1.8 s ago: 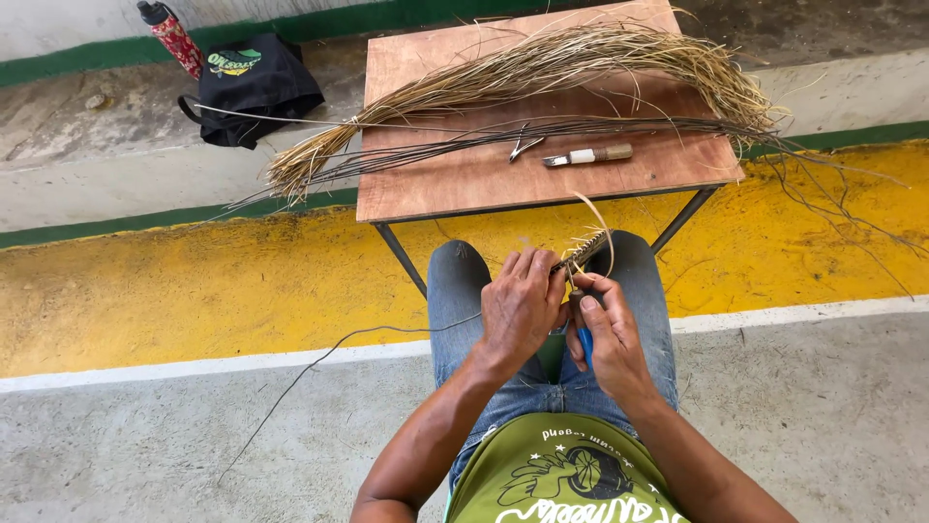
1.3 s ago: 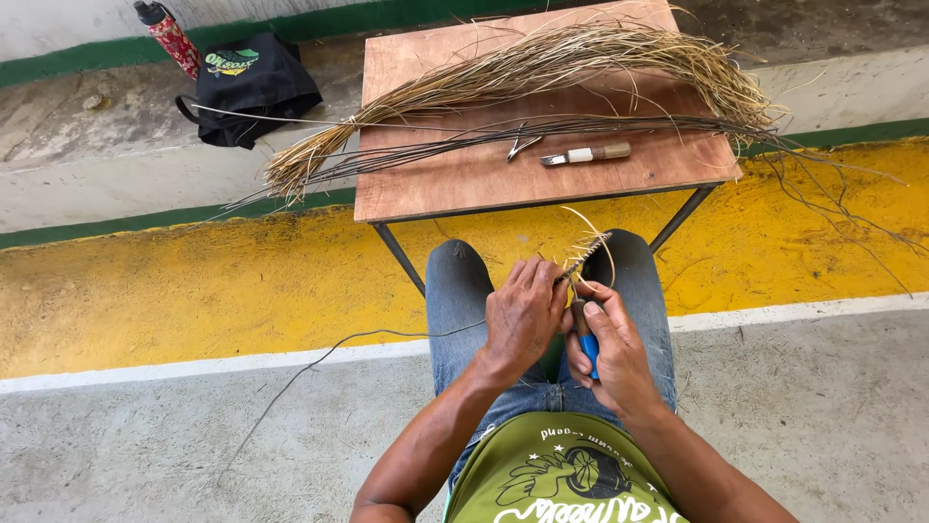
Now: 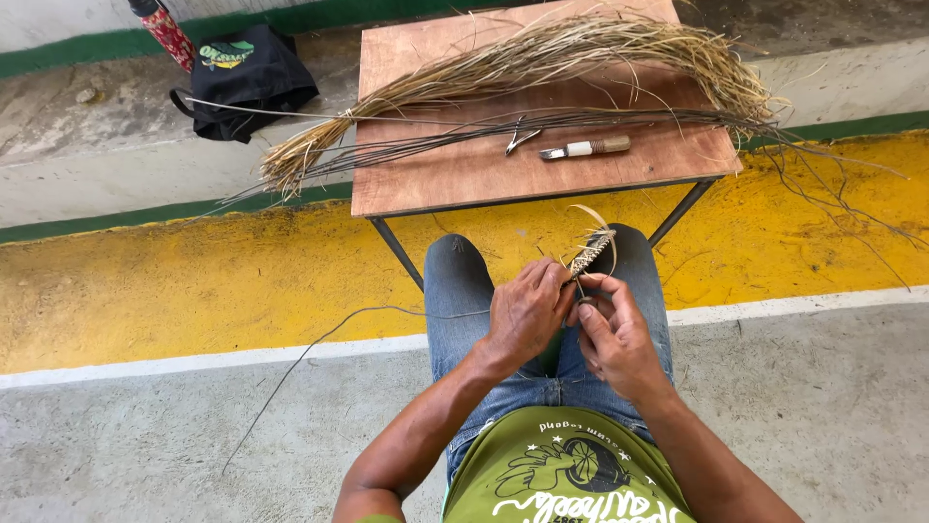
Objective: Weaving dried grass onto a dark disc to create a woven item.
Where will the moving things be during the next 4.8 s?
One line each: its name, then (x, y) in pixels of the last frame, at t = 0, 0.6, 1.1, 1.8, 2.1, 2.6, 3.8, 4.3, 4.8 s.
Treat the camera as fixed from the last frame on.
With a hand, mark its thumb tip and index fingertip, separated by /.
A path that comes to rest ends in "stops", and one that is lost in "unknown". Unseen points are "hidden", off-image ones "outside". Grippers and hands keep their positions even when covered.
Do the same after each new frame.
single dried grass strand: (610, 235) (618, 231) (620, 228) (618, 224) (628, 221) (631, 224) (646, 216) (647, 206) (656, 209)

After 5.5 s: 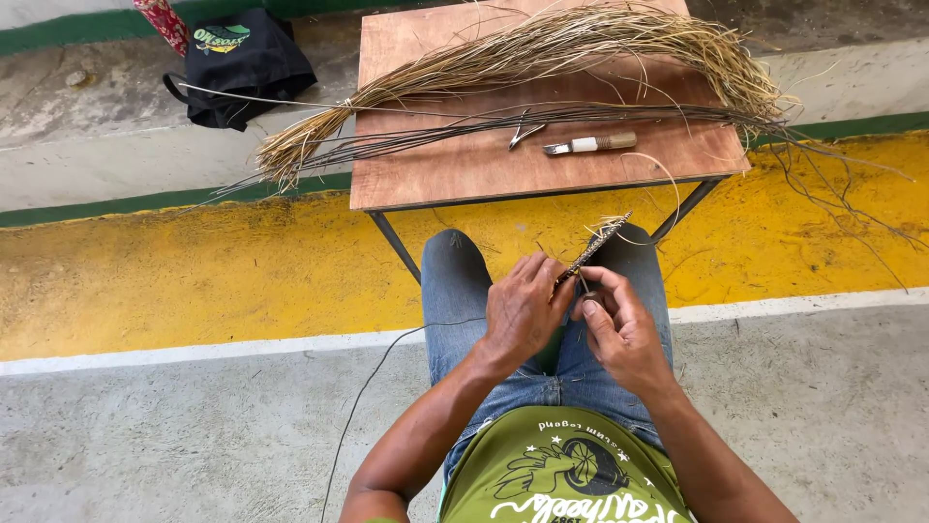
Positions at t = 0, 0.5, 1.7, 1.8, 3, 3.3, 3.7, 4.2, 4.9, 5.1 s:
dark woven disc: (578, 263) (576, 263) (541, 289) (542, 291) (551, 290) (554, 284) (555, 283) (558, 278) (562, 271) (560, 269)
blue-handled awl: (592, 304) (587, 306) (626, 318) (625, 322) (640, 313) (647, 304) (650, 304) (650, 295) (695, 268) (801, 267)
single dried grass strand: (675, 192) (674, 191) (636, 329) (638, 327) (655, 308) (636, 306) (649, 303) (662, 288) (644, 253) (698, 250)
left hand: (573, 283)/(562, 273) (569, 282)/(559, 273) (533, 322)/(522, 309) (539, 325)/(531, 317) (558, 301)/(551, 283) (557, 291)/(552, 274) (557, 294)/(563, 280) (569, 292)/(575, 271) (590, 269)/(590, 258) (587, 259)/(584, 249)
right hand: (585, 309)/(583, 273) (581, 310)/(578, 275) (584, 319)/(587, 304) (583, 319)/(589, 305) (598, 302)/(603, 290) (602, 301)/(601, 283) (606, 304)/(605, 290) (605, 294)/(603, 281) (657, 240)/(668, 240) (757, 215)/(787, 198)

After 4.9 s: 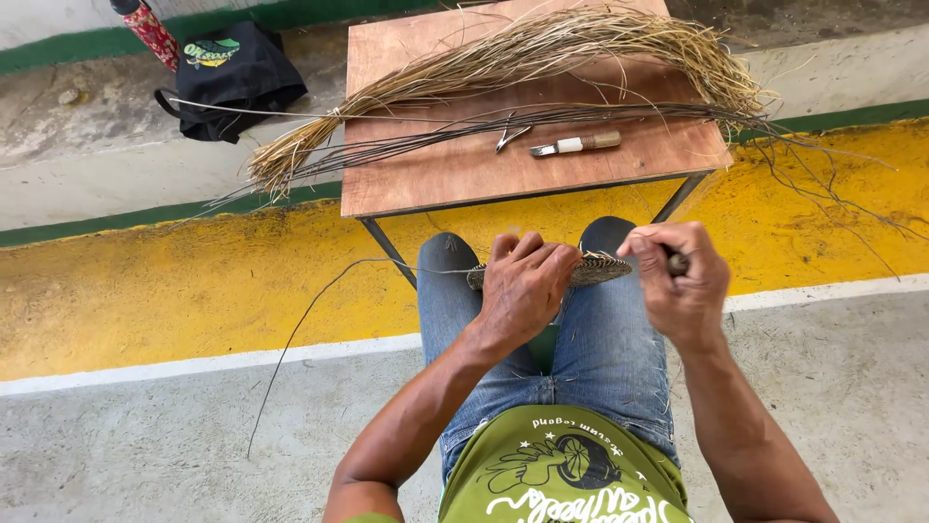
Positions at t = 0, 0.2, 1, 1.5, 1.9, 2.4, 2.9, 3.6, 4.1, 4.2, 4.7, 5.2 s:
blue-handled awl: (676, 263) (772, 258) (654, 264) (644, 262) (644, 263) (648, 275) (649, 233) (624, 276) (639, 290) (688, 295) (742, 291) (660, 260)
single dried grass strand: (627, 250) (675, 245) (641, 253) (643, 255) (647, 254) (625, 248) (630, 212) (605, 211) (611, 241) (623, 263) (655, 280) (643, 246)
left hand: (576, 268)/(576, 258) (572, 259)/(569, 249) (571, 270)/(572, 249) (575, 270)/(577, 254) (570, 269)/(578, 252) (571, 258)/(577, 240) (572, 266)/(608, 237) (582, 255)/(603, 230) (589, 261)/(586, 243) (591, 260)/(590, 248) (581, 254)/(584, 241) (577, 266)/(583, 237)
right hand: (638, 237)/(649, 236) (728, 208)/(756, 191) (618, 239)/(621, 234) (606, 251)/(596, 257) (605, 251)/(597, 257) (606, 260)/(611, 243) (608, 230)/(611, 226) (595, 249)/(605, 242) (614, 262)/(616, 259) (659, 262)/(664, 256) (703, 254)/(725, 251) (622, 236)/(620, 229)

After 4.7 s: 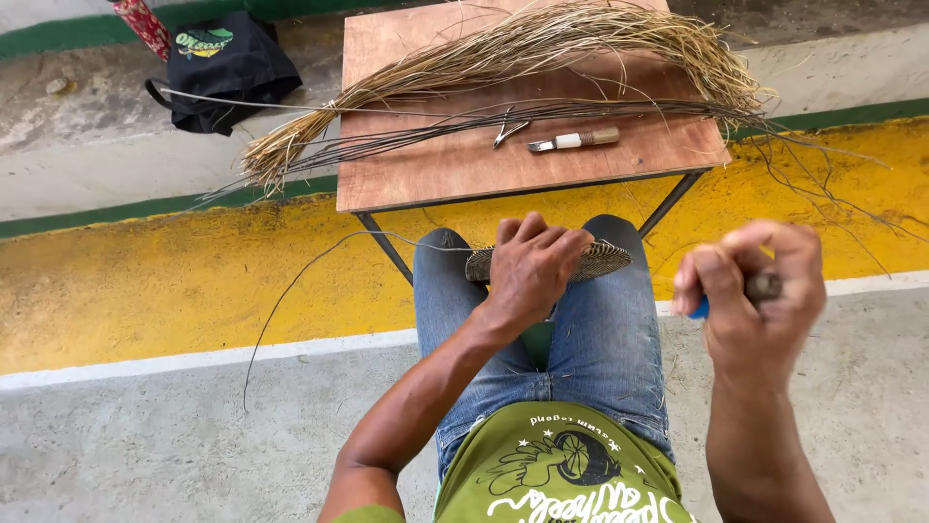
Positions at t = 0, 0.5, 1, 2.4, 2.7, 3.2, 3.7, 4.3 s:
blue-handled awl: (749, 291) (663, 258) (652, 265) (620, 278) (659, 288) (716, 306) (654, 261) (652, 257)
single dried grass strand: (660, 279) (646, 243) (634, 274) (593, 212) (600, 226) (632, 267) (619, 245) (624, 256)
left hand: (584, 251)/(587, 238) (580, 263)/(587, 234) (582, 266)/(585, 241) (576, 250)/(599, 227) (578, 257)/(604, 226) (579, 255)/(601, 237) (576, 256)/(591, 232) (570, 258)/(579, 227)
right hand: (710, 252)/(732, 250) (626, 234)/(624, 226) (614, 251)/(610, 246) (590, 252)/(599, 241) (613, 261)/(618, 261) (664, 269)/(676, 262) (617, 234)/(613, 223) (613, 236)/(612, 228)

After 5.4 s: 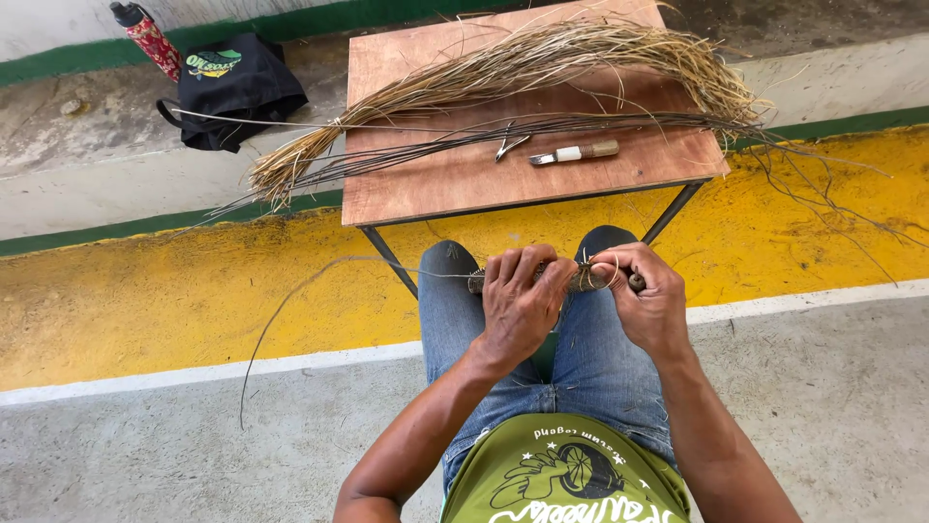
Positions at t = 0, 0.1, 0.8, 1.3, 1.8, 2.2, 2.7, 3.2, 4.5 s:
blue-handled awl: (636, 282) (636, 280) (639, 246) (619, 292) (658, 308) (684, 296) (648, 266) (646, 270) (631, 295)
single dried grass strand: (614, 270) (609, 273) (615, 243) (594, 233) (601, 278) (619, 277) (620, 256) (616, 262) (599, 241)
left hand: (574, 277)/(570, 264) (577, 272)/(569, 256) (567, 279)/(600, 254) (572, 267)/(593, 246) (581, 274)/(596, 253) (571, 271)/(587, 251) (566, 269)/(580, 239) (570, 273)/(574, 253) (592, 254)/(592, 236)
right hand: (594, 267)/(599, 259) (593, 268)/(599, 253) (600, 247)/(599, 242) (590, 264)/(593, 258) (622, 279)/(628, 272) (656, 255)/(674, 244) (608, 243)/(611, 235) (608, 248)/(609, 246) (595, 267)/(603, 257)

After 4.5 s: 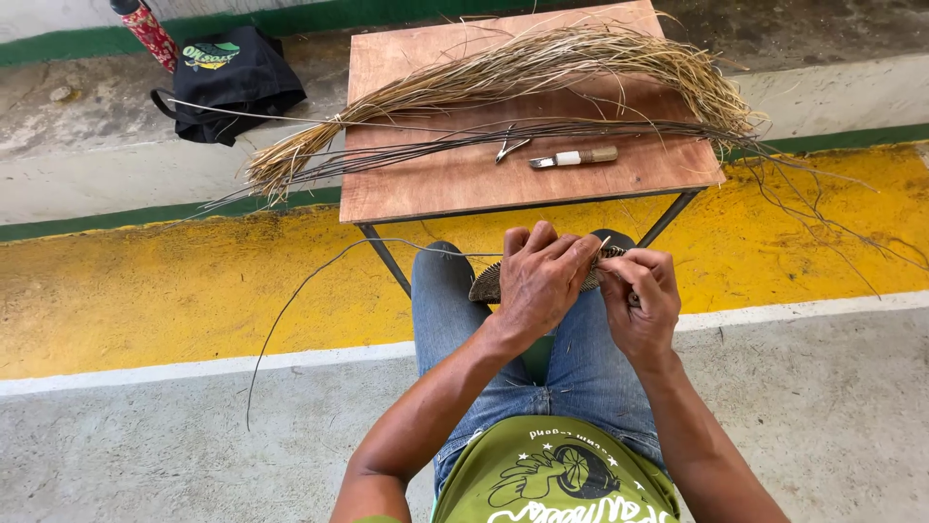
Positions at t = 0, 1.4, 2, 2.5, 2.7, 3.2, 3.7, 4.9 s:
dark woven disc: (546, 278) (550, 277) (549, 276) (551, 277) (550, 277) (553, 277) (563, 292) (545, 297)
blue-handled awl: (634, 298) (661, 266) (655, 271) (639, 290) (621, 298) (631, 357) (642, 310) (639, 335)
single dried grass strand: (604, 244) (622, 252) (620, 261) (610, 254) (601, 253) (592, 292) (593, 329) (582, 355)
left hand: (596, 256)/(597, 238) (582, 267)/(589, 241) (583, 270)/(588, 246) (581, 267)/(594, 247) (583, 269)/(595, 245) (586, 264)/(581, 258) (576, 301)/(575, 276) (562, 329)/(514, 335)
right hand: (598, 270)/(607, 259) (623, 236)/(627, 230) (613, 249)/(616, 243) (618, 267)/(618, 236) (589, 269)/(595, 262) (594, 325)/(596, 324) (605, 298)/(600, 282) (595, 322)/(593, 313)

